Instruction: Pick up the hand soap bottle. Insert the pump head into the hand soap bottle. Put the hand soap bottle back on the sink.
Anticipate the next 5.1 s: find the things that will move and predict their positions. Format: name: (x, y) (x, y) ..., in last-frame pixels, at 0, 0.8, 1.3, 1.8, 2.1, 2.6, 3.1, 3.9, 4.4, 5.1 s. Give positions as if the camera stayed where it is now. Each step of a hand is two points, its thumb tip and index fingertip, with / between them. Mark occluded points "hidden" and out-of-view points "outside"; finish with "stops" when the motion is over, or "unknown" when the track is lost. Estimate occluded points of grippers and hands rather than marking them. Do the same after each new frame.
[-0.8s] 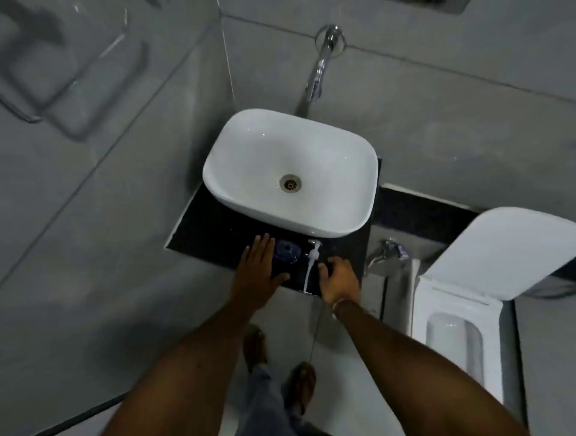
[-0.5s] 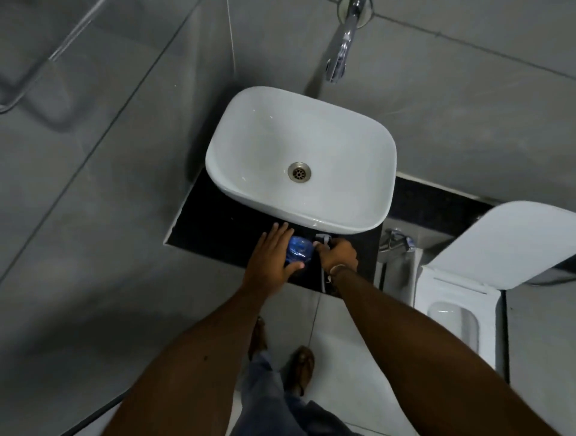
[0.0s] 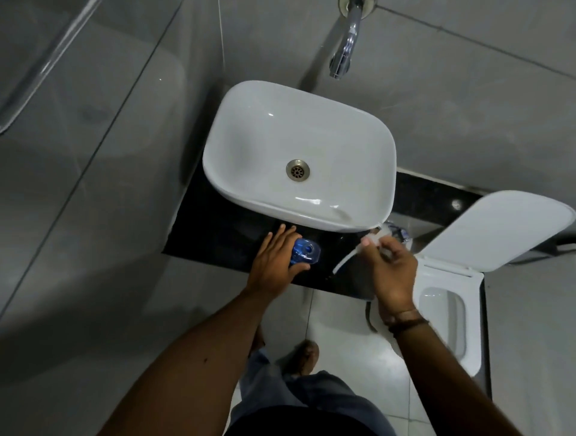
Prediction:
blue hand soap bottle: (305, 252) (300, 252) (304, 252) (304, 251) (304, 251) (305, 250) (305, 249) (305, 252) (289, 246) (212, 221)
white pump head with tube: (371, 241) (311, 246) (312, 247) (310, 249) (310, 251) (310, 248) (309, 248) (310, 250) (295, 243) (213, 214)
left hand: (309, 262)/(298, 235) (307, 260)/(298, 233) (296, 262)/(296, 233) (299, 261)/(296, 233) (299, 259)/(296, 234) (299, 259)/(295, 234) (295, 258)/(295, 234) (304, 263)/(296, 234) (292, 257)/(281, 227) (219, 234)/(204, 210)
right hand: (365, 243)/(366, 244) (306, 253)/(307, 239) (295, 268)/(316, 249) (299, 265)/(315, 249) (297, 263)/(314, 252) (296, 264)/(305, 241) (290, 260)/(319, 236) (301, 273)/(314, 238) (299, 262)/(301, 236) (229, 234)/(228, 211)

